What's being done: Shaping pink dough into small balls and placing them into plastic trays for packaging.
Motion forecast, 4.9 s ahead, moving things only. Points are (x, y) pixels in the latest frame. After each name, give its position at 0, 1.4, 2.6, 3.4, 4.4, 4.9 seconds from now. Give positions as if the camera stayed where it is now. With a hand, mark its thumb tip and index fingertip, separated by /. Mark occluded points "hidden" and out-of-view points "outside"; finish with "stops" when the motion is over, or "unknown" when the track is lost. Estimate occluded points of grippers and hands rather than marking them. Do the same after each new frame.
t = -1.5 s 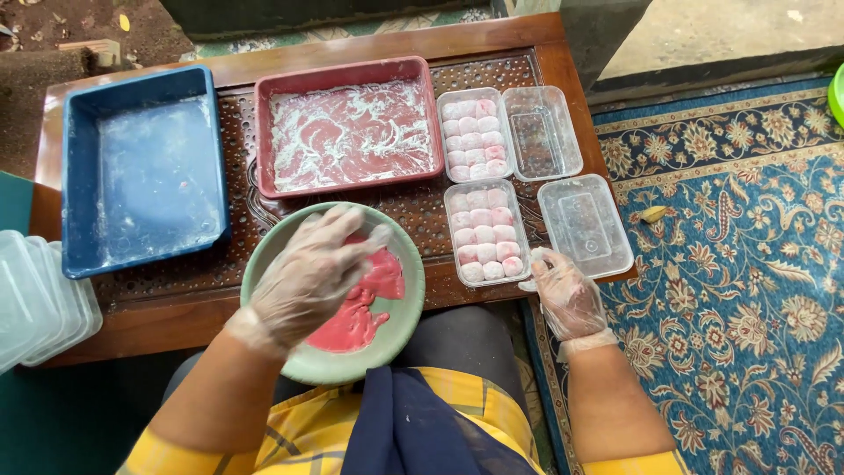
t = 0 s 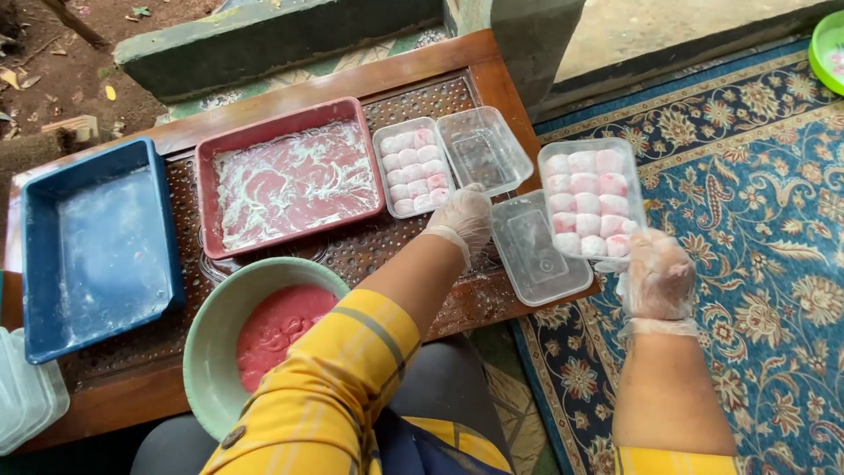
clear plastic tray filled with pink dough balls: (591, 202) (479, 151) stops
empty clear plastic tray: (484, 152) (416, 270) (410, 285) stops
small piece of pink dough: hidden hidden hidden (346, 337) (182, 461) (266, 375)
left hand: (478, 213)/(480, 215) (407, 367)/(403, 360) (285, 371)/(283, 348) (262, 392)/(267, 361) (262, 402)/(280, 349) (228, 409)/(239, 416)
right hand: (636, 234)/(636, 240) (448, 268)/(458, 248) (303, 359)/(289, 328) (344, 346)/(354, 330) (181, 456)/(184, 467) (260, 387)/(263, 367)

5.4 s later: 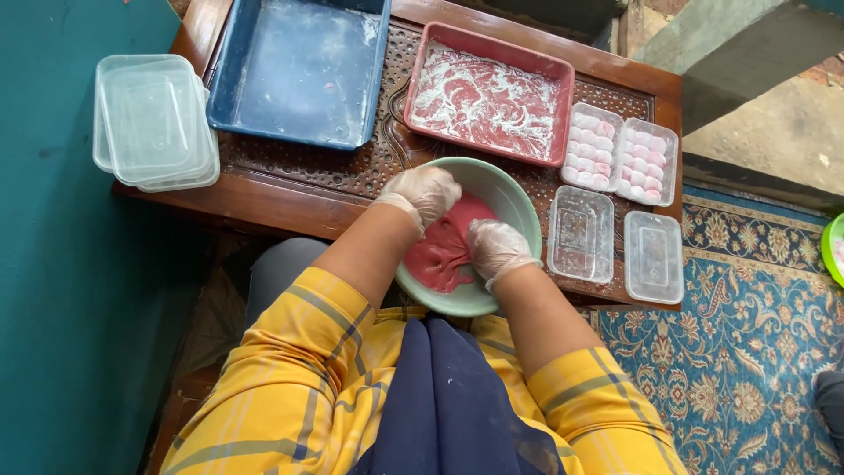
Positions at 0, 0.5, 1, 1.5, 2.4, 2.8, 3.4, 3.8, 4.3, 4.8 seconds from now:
small piece of pink dough: (519, 228) (493, 223) (725, 237) (535, 220) (496, 285) (479, 316) (480, 354) (467, 369) (445, 349) (471, 377)
left hand: (456, 194)/(445, 198) (483, 253)/(480, 232) (496, 256)/(476, 210) (531, 215)/(534, 202) (472, 293)/(468, 300) (455, 326)/(471, 298) (456, 358)/(455, 368) (452, 355)/(468, 351) (453, 353)/(448, 354) (468, 391)/(485, 380)
right hand: (472, 231)/(480, 241) (489, 223)/(485, 217) (719, 233)/(724, 231) (585, 233)/(545, 211) (508, 285)/(508, 276) (475, 330)/(479, 307) (495, 355)/(498, 342) (485, 355)/(486, 337) (457, 355)/(464, 347) (489, 372)/(486, 360)

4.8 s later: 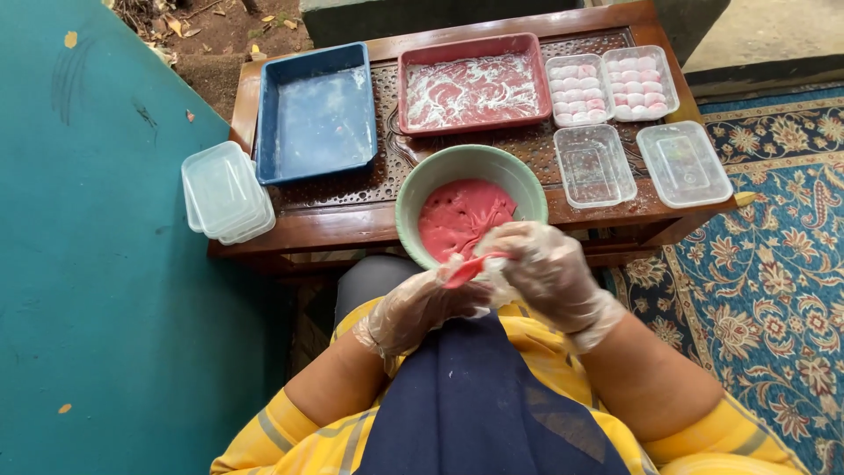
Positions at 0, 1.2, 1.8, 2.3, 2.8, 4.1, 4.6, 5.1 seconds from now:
small piece of pink dough: (468, 269) (496, 262) (451, 280) (478, 269) (448, 280) (458, 282) (495, 268) (456, 289)
left hand: (459, 270)/(479, 266) (460, 272)/(459, 283) (464, 287)/(471, 289) (461, 280)/(467, 271) (460, 287)/(467, 273) (470, 276)/(473, 285) (452, 291)/(468, 292) (462, 302)/(471, 287)
right hand: (488, 266)/(483, 258) (510, 264)/(508, 249) (460, 281)/(454, 278) (498, 269)/(498, 257) (449, 289)/(447, 260) (454, 291)/(454, 275) (498, 267)/(497, 253) (455, 295)/(453, 285)

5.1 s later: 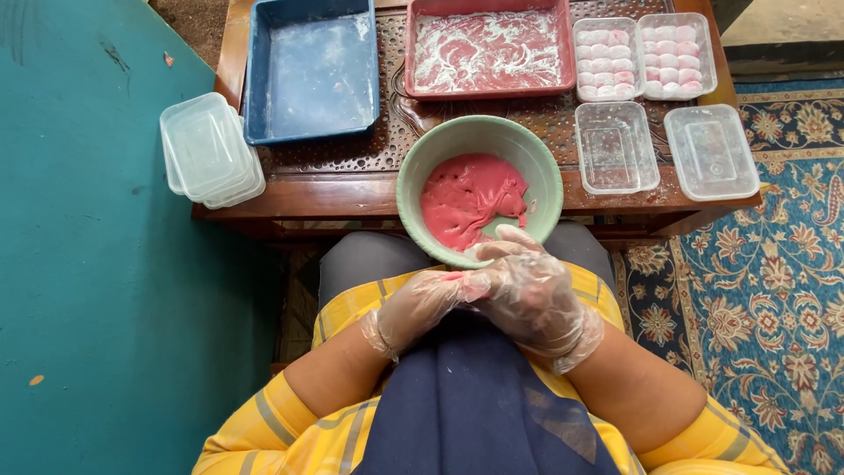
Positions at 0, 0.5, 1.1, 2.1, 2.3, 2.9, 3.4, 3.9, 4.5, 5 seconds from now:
small piece of pink dough: (463, 281) (501, 274) (468, 274) (464, 293) (468, 284) (483, 290) (478, 291) (482, 283) (485, 261) (472, 276)
left hand: (466, 292)/(477, 276) (470, 289)/(477, 276) (418, 282)/(424, 275) (485, 284)/(485, 283) (483, 283)/(483, 283) (473, 294)/(493, 296) (474, 307)/(493, 298) (476, 279)/(479, 287) (457, 254)/(469, 261) (473, 259)/(478, 262)
right hand: (463, 293)/(462, 283) (536, 273)/(521, 268) (461, 304)/(464, 275) (447, 304)/(451, 282) (459, 299)/(455, 280) (515, 334)/(519, 233) (479, 300)/(471, 285) (477, 290)/(479, 275) (491, 262)/(499, 256) (458, 271)/(463, 269)

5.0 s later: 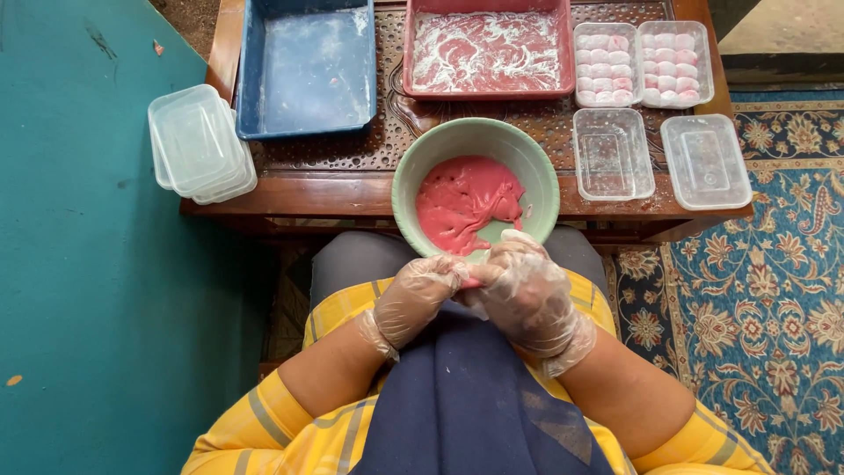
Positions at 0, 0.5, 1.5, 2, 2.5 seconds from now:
small piece of pink dough: (470, 281) (485, 263) (487, 271) (465, 271) (501, 251)
left hand: (472, 264)/(476, 267) (455, 245)/(474, 261) (463, 260)/(469, 270) (464, 260)/(466, 263) (408, 215)/(456, 212)
right hand: (456, 276)/(462, 274) (494, 266)/(506, 249) (494, 266)/(496, 254) (548, 283)/(537, 210) (498, 251)/(494, 253)

